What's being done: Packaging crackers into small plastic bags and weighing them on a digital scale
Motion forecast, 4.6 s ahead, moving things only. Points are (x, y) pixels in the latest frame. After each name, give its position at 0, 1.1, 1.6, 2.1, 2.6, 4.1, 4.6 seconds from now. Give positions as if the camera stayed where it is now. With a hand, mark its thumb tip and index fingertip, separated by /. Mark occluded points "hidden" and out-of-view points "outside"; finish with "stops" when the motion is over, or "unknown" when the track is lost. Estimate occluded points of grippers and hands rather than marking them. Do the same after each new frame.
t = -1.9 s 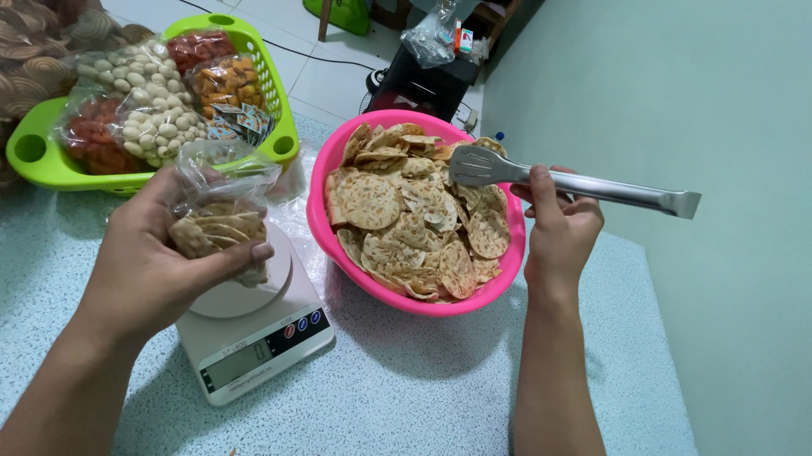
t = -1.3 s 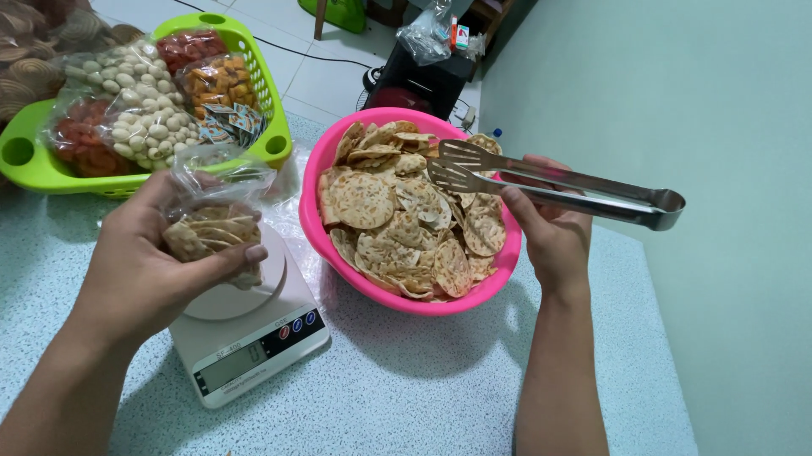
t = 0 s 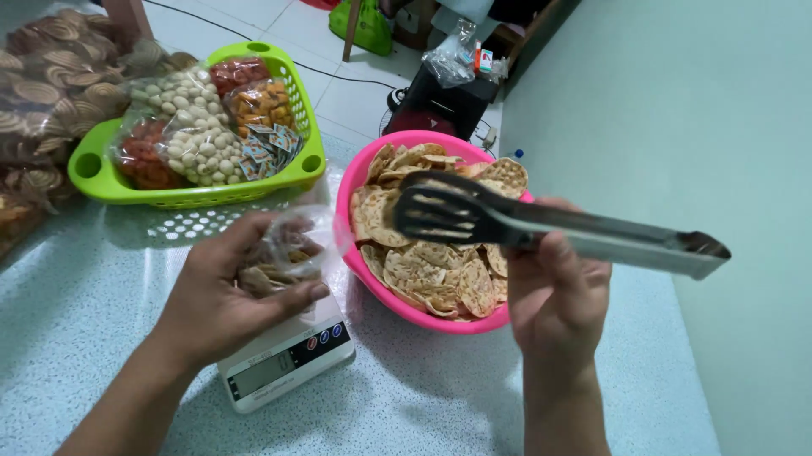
metal tongs: (558, 233) (587, 251) (689, 220) (682, 178) (623, 207) (402, 394) (429, 406)
small clear bag of crackers: (282, 260) (249, 273) (253, 274) (253, 274) (253, 274) (223, 235) (400, 280)
left hand: (321, 296)/(307, 230) (292, 288)/(278, 238) (186, 198)/(196, 182) (157, 171)/(177, 185) (181, 185)/(174, 207) (160, 219)/(255, 175) (438, 315)/(436, 238)
right hand: (554, 241)/(539, 205) (587, 270)/(582, 203) (716, 261)/(701, 203) (733, 256)/(706, 205) (611, 191)/(592, 190) (433, 404)/(403, 367) (409, 420)/(442, 252)

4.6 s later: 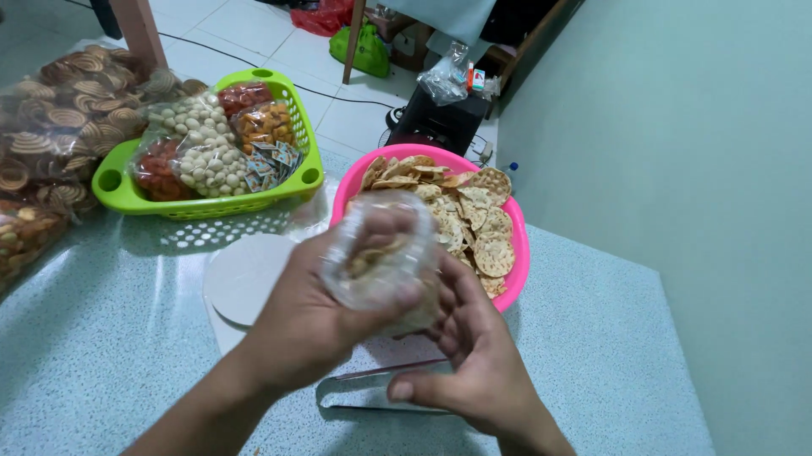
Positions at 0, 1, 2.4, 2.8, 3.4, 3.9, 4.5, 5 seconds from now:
small clear bag of crackers: (383, 269) (396, 260) (316, 398) (348, 318) (363, 300) (378, 294) (358, 294) (333, 296)
left hand: (414, 295)/(415, 231) (379, 268)/(386, 221) (343, 379)/(336, 375) (353, 312)/(345, 309) (343, 286)/(305, 251) (348, 282)/(353, 258) (332, 274)/(333, 267) (284, 251)/(281, 257)
right hand: (392, 393)/(424, 247) (384, 321)/(386, 286) (449, 270)/(457, 258) (393, 303)/(388, 295) (404, 294)/(401, 260) (411, 286)/(412, 261) (398, 315)/(444, 216) (338, 367)/(354, 295)

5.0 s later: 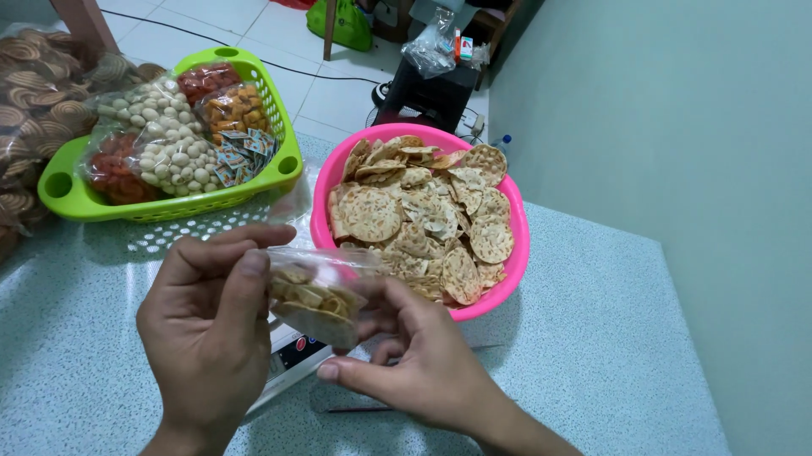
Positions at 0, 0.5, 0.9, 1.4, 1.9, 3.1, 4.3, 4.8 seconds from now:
small clear bag of crackers: (315, 298) (304, 333) (349, 343) (345, 361) (360, 375) (366, 297) (357, 370) (352, 348)
left hand: (253, 255)/(249, 261) (233, 374)/(270, 222) (308, 287)/(317, 260) (316, 311)/(330, 289) (297, 316)/(313, 301) (337, 317)/(339, 288) (323, 340)/(297, 352) (330, 351)/(349, 306)
right hand: (326, 375)/(340, 294) (333, 377)/(318, 344) (376, 363)/(363, 349) (383, 373)/(367, 356) (406, 382)/(379, 375) (406, 301)/(410, 276) (388, 425)/(380, 325) (379, 374)/(397, 285)

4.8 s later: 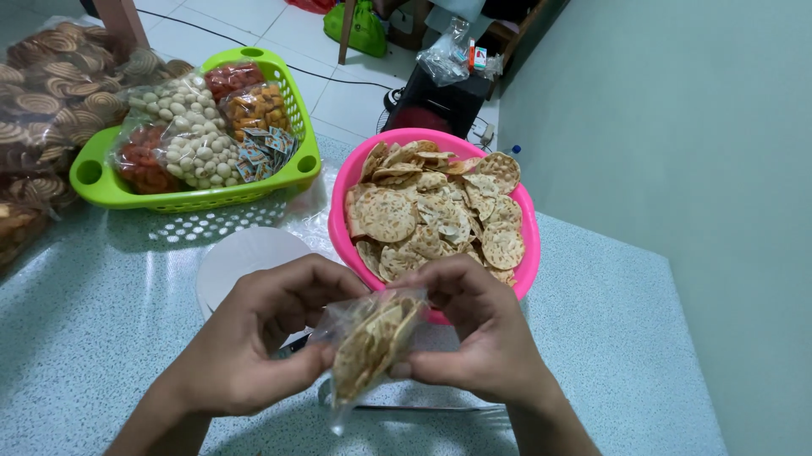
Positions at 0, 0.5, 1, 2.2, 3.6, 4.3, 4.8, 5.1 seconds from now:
small clear bag of crackers: (370, 345) (372, 290) (373, 299) (80, 258) stops
small empty clear plastic bag: hidden hidden hidden hidden hidden hidden (287, 231) (216, 128)
left hand: (351, 346)/(368, 304) (371, 329)/(375, 288) (366, 342)/(389, 262) (61, 302)/(62, 258) (238, 214)/(242, 203) (318, 254)/(301, 280) (298, 235)/(305, 225) (244, 213)/(197, 219)
right hand: (395, 371)/(415, 286) (384, 330)/(443, 266) (386, 331)/(392, 261) (422, 365)/(411, 313) (415, 397)/(394, 366) (422, 342)/(427, 308) (449, 337)/(452, 297) (429, 347)/(442, 311)

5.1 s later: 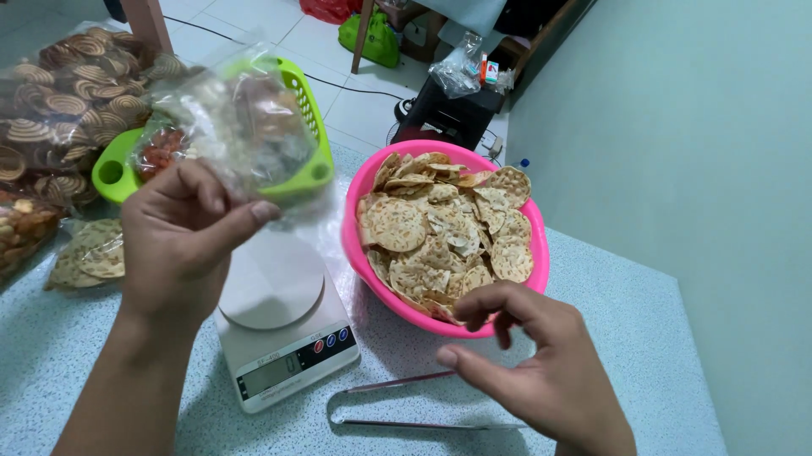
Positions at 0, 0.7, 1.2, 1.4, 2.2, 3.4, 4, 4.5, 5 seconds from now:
small empty clear plastic bag: (244, 133) (380, 278) (367, 229) (381, 225) (354, 270) (393, 247) (398, 279) (423, 246) (398, 265)
left hand: (265, 215)/(221, 219) (358, 249)/(351, 246) (285, 194)/(249, 173) (325, 239)/(256, 224) (415, 313)/(408, 318) (396, 314)/(380, 322) (405, 339)/(391, 324) (377, 293)/(365, 283) (392, 303)/(374, 303)
right hand: (439, 354)/(454, 320) (395, 356)/(397, 284) (447, 278)/(453, 266) (453, 269)/(459, 259) (406, 316)/(413, 290) (400, 315)/(437, 313) (436, 332)/(443, 287) (414, 310)/(424, 304) (412, 297)/(451, 305)

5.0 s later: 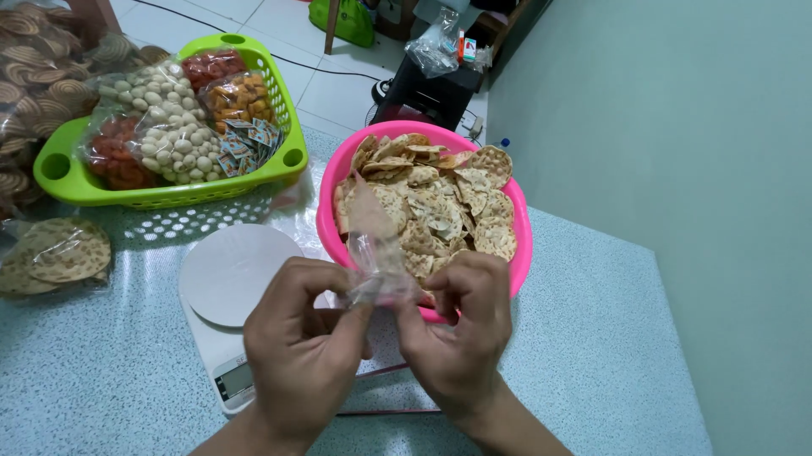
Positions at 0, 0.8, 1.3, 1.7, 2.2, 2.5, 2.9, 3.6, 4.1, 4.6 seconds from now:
metal tongs: (393, 390) (393, 390) (393, 390) (393, 390) (393, 390) (399, 391) (394, 432) (502, 323) (463, 322) (461, 307)
small empty clear plastic bag: (377, 251) (385, 261) (370, 258) (363, 341) (340, 345) (242, 242) (251, 235) (273, 233) stops
left hand: (373, 290)/(354, 291) (374, 293)/(347, 289) (343, 275)/(323, 280) (368, 445)/(400, 285) (358, 418)/(381, 295) (271, 308)/(262, 199) (279, 289)/(268, 194) (303, 284)/(290, 191) (304, 292)/(295, 198) (305, 294)/(295, 203)
right hand: (393, 283)/(434, 289) (399, 293)/(432, 293) (412, 283)/(430, 291) (410, 345)/(409, 340) (400, 334)/(406, 312) (414, 433)/(399, 372) (425, 419)/(412, 406) (450, 354)/(479, 289) (434, 338)/(448, 297) (461, 315)/(444, 289)

